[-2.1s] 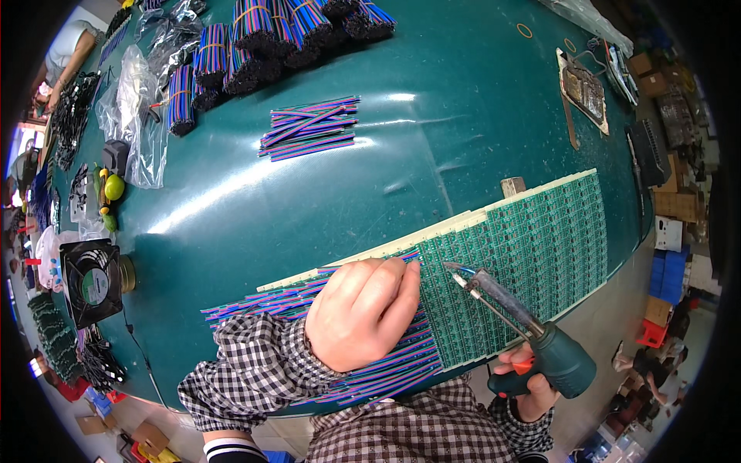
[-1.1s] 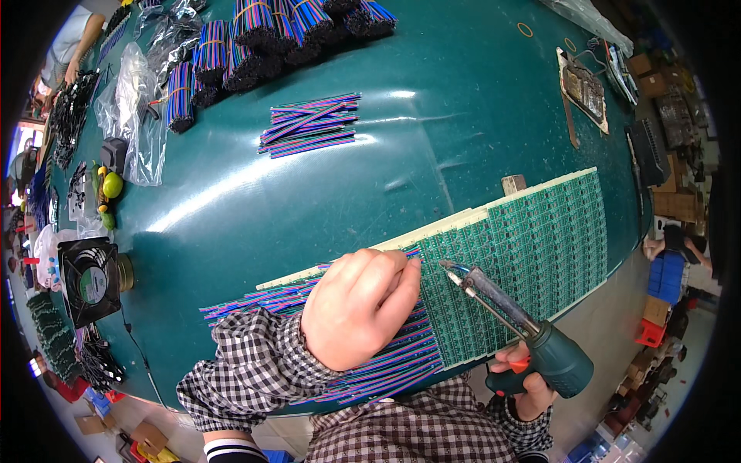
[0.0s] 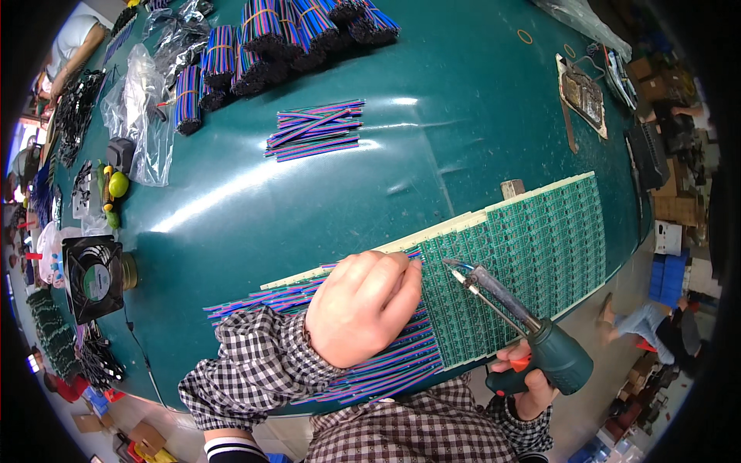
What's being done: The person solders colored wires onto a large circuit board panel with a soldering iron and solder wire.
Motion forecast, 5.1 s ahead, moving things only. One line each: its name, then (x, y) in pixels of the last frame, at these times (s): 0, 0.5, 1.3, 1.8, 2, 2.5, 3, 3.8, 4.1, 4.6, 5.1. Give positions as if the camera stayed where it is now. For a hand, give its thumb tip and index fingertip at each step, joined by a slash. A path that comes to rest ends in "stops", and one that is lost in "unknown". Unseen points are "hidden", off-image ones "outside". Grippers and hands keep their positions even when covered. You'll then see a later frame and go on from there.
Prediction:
green soldering gun: (551, 340) (552, 333) (560, 286) (565, 300) (563, 312) (562, 332) (561, 332) stops
left hand: (400, 294)/(416, 263) (401, 293)/(418, 260) (417, 276)/(424, 250) (417, 289)/(425, 263) (401, 293)/(415, 261) stops
right hand: (532, 383)/(513, 347) (532, 370)/(516, 338) (553, 317)/(541, 294) (553, 324)/(538, 304) (555, 339)/(539, 313) (550, 364)/(535, 328) (552, 365)/(538, 322) (549, 368)/(531, 329) (546, 370)/(528, 332) stops

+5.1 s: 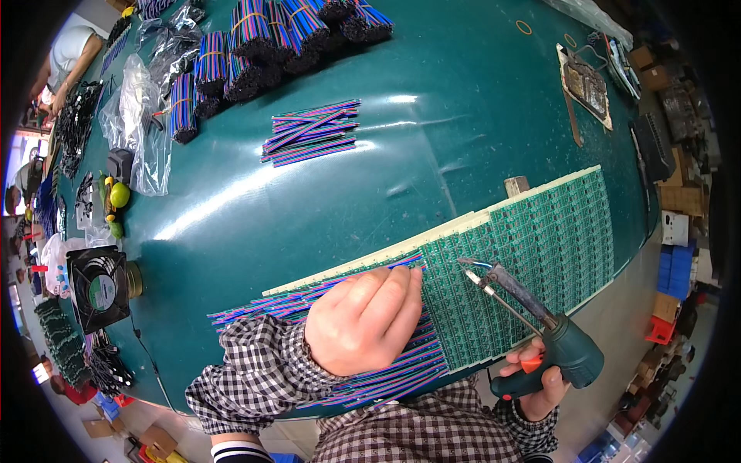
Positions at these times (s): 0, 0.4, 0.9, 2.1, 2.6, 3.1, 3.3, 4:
right hand: (552, 375)/(534, 335) (551, 376)/(534, 335) (550, 377)/(533, 338) (549, 379)/(527, 344) (543, 381)/(522, 346) (538, 385)/(517, 349) stops

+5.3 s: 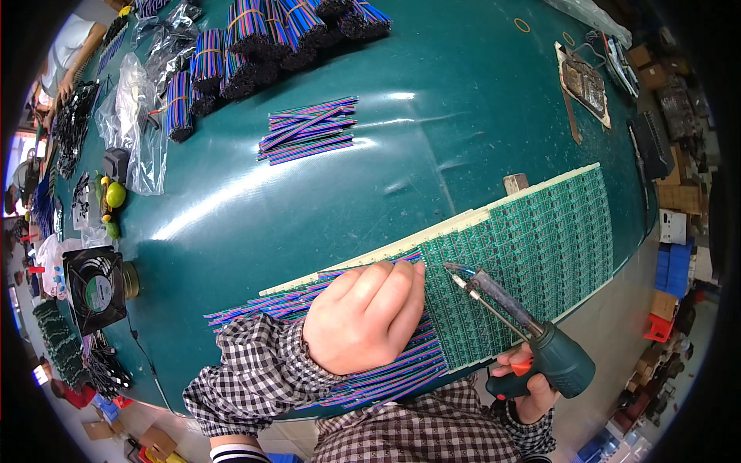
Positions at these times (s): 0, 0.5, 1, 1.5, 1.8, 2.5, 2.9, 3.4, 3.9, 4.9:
green soldering gun: (552, 345) (553, 343) (553, 341) (553, 340) (591, 323) (622, 305) (610, 321) (609, 326) (617, 327) (544, 318)

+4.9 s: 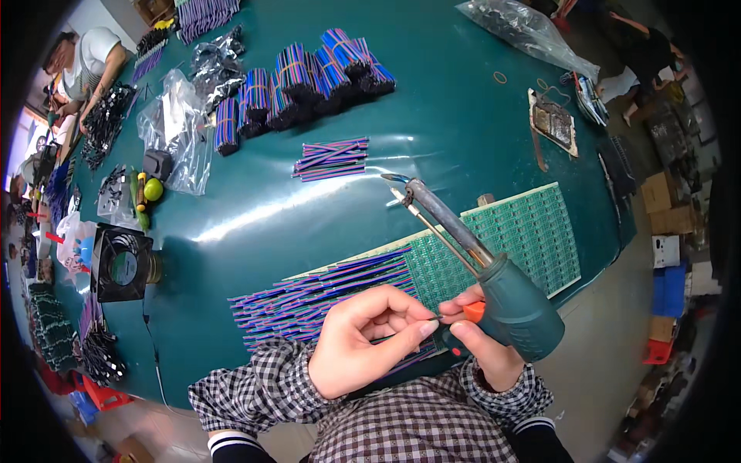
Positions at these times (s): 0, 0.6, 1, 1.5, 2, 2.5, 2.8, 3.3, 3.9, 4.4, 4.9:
green soldering gun: (509, 289) (506, 281) (546, 295) (552, 308) (547, 320) (543, 328) (541, 328) (542, 330) (538, 332) stops
left hand: (422, 332)/(423, 317) (411, 323)/(430, 308) (390, 303)/(401, 283) (395, 291)/(411, 263) stops
right hand: (447, 329)/(458, 290) (446, 321)/(456, 291) (497, 331)/(507, 295) (520, 339)/(525, 314) (532, 350)/(519, 320) (525, 359)/(508, 330) (524, 360)/(506, 332) (525, 364)/(507, 336) (520, 362)/(505, 337) (517, 364)/(501, 340) (513, 366)/(499, 341)

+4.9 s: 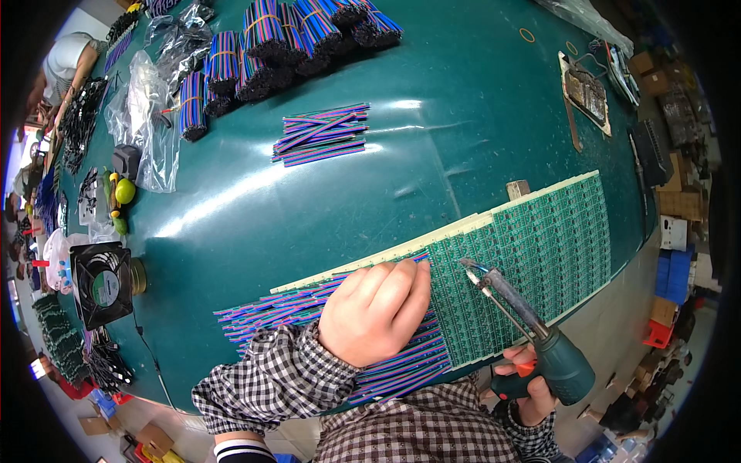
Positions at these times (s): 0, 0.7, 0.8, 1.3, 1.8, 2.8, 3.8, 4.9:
right hand: (531, 385)/(517, 349) (533, 378)/(525, 334) (533, 379)/(524, 335) (532, 381)/(524, 337) (530, 386)/(514, 348) (529, 384)/(519, 342) unknown

